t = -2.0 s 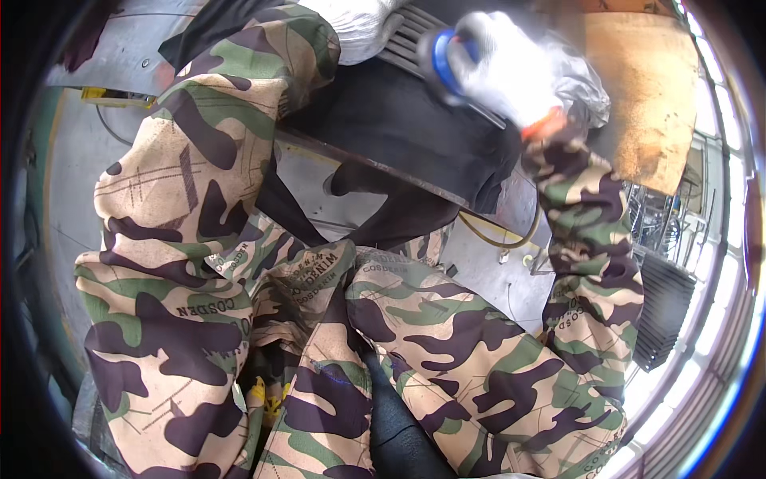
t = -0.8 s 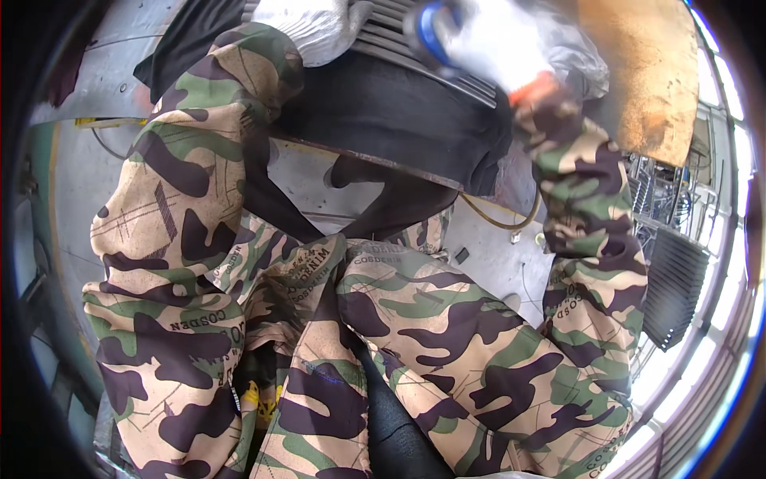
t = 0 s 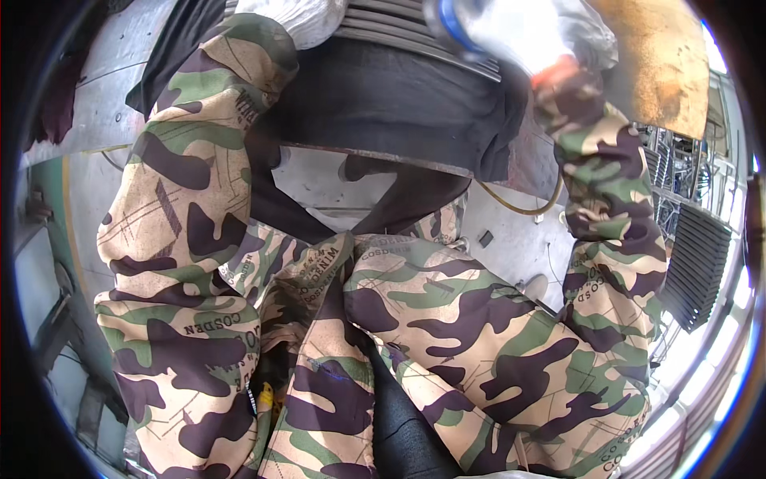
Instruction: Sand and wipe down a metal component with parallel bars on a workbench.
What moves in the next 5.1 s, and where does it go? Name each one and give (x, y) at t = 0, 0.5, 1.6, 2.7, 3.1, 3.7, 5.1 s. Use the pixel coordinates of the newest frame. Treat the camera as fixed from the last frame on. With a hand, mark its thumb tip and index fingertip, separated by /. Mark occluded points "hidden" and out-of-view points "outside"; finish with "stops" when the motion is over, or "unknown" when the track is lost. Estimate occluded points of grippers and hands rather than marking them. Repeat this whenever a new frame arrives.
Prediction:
blue pneumatic orbital sander: (457, 19) (426, 15) (473, 37) (449, 11) (446, 11) (438, 1) (482, 19)
bunch of parallel metal bars: (383, 22) (370, 16) (379, 5) outside outside stops

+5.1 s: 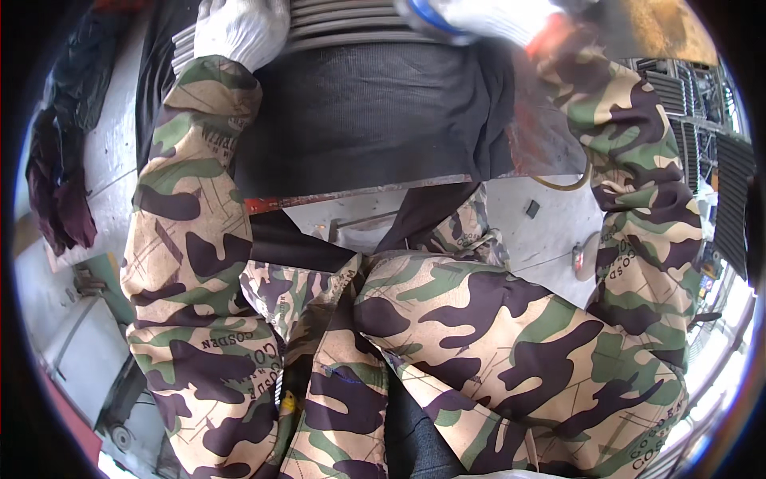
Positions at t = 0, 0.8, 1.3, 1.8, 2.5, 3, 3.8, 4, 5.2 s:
blue pneumatic orbital sander: (431, 14) (412, 14) (391, 24) (406, 10) (420, 20) (411, 17) (370, 28) (386, 20) (383, 17)
bunch of parallel metal bars: (329, 22) (323, 23) (326, 25) (320, 27) (330, 36) (326, 36) (328, 37) (343, 29) (323, 31)
left hand: outside (275, 9)/outside (287, 11)/outside (282, 4)/outside (293, 26)/outside (295, 26)/outside (307, 20)/outside (323, 9)/outside (287, 11)/outside
right hand: outside outside (390, 3)/outside outside outside outside (359, 10)/outside (378, 0)/outside outside

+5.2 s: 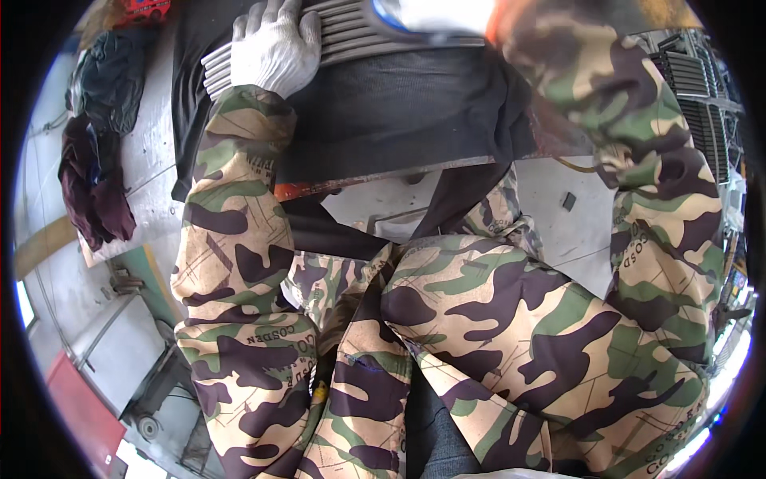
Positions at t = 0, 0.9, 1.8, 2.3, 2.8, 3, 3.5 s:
blue pneumatic orbital sander: (395, 14) (429, 13) (387, 8) (370, 27) (361, 14) (363, 22) (351, 20)
bunch of parallel metal bars: (342, 31) (345, 27) (347, 25) (341, 29) (330, 26) (333, 26) (322, 27)
left hand: (306, 15)/outside (303, 22)/outside (315, 8)/outside (313, 8)/outside (298, 5)/outside (302, 3)/outside (293, 0)/outside
right hand: outside outside outside (361, 8)/outside outside outside outside

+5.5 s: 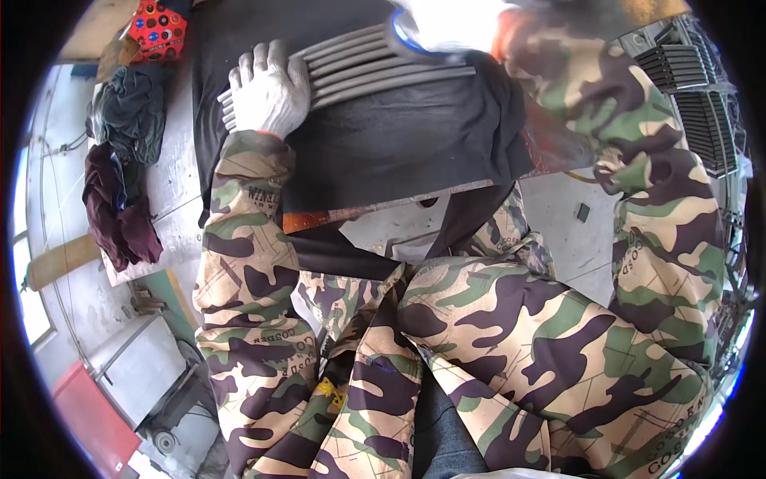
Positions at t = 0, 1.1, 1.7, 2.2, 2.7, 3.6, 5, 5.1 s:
blue pneumatic orbital sander: (414, 32) (412, 42) (416, 38) (401, 58) (428, 35) (430, 51) (391, 43) (393, 56)
bunch of parallel metal bars: (346, 66) (349, 82) (357, 80) (351, 87) (363, 82) (361, 86) (371, 83) (371, 83)
left hand: (301, 60)/(285, 42) (317, 74)/(314, 54) (311, 65)/(300, 43) (315, 73)/(301, 53) (318, 72)/(304, 48) (320, 70)/(300, 56) (322, 60)/(300, 47) (323, 58)/(298, 44)
right hand: (409, 14)/(414, 0) (421, 27)/(421, 13) (411, 23)/(411, 6) (399, 38)/(399, 18) (418, 22)/(420, 6) (419, 38)/(412, 22) (372, 34)/(371, 15) (377, 44)/(372, 26)

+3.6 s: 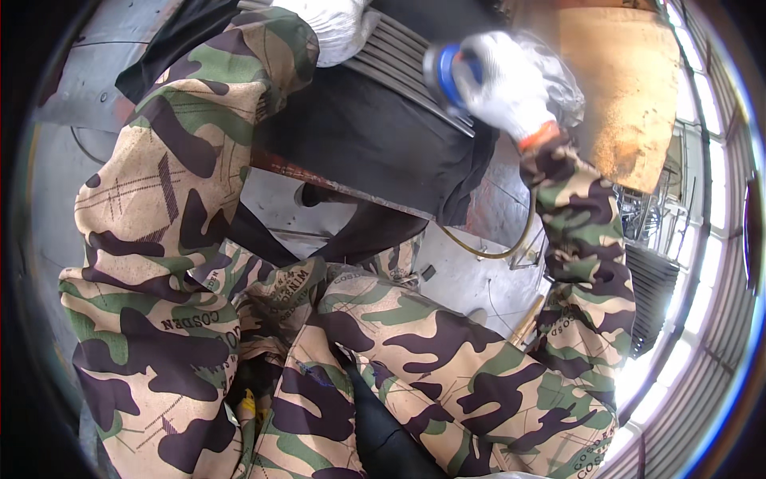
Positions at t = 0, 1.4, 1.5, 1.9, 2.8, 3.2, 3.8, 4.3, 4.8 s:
blue pneumatic orbital sander: (458, 75) (438, 45) (435, 55) (422, 58) (426, 42) (429, 50) (435, 57) (435, 46) (419, 68)
bunch of parallel metal bars: (385, 53) (389, 57) (390, 57) (381, 55) (378, 44) (378, 55) (376, 51) (370, 59) (366, 58)
left hand: (374, 11)/outside (376, 6)/outside (379, 5)/outside (375, 2)/outside outside (357, 8)/outside (360, 4)/outside (346, 22)/outside (352, 23)/outside
right hand: (462, 61)/(468, 47) (436, 27)/(448, 14) (437, 37)/(445, 23) (426, 35)/(436, 21) (434, 23)/(446, 13) (437, 26)/(450, 15) (448, 33)/(460, 25) (449, 24)/(459, 16) (432, 44)/(437, 34)

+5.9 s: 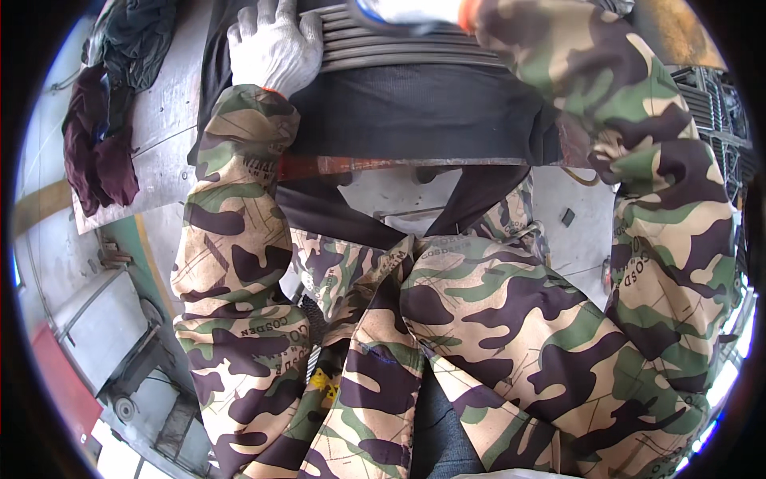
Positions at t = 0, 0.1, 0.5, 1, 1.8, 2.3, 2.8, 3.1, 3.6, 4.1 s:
blue pneumatic orbital sander: (381, 12) (387, 12) (388, 23) (369, 11) (456, 18) (458, 26) (481, 22) (477, 18) (478, 20) (449, 19)
bunch of parallel metal bars: (353, 41) (356, 38) (351, 36) (352, 38) (380, 33) (374, 32) (381, 32) (374, 31) (384, 35) (376, 34)
left hand: (307, 21)/(304, 7) (311, 18)/(309, 4) (313, 9)/outside (314, 5)/outside (304, 17)/outside (303, 22)/(297, 14) (305, 21)/(298, 12) (300, 23)/(289, 11) (314, 33)/(305, 11) (309, 19)/(297, 3)
right hand: outside outside outside outside outside outside (482, 5)/outside (483, 9)/outside outside outside

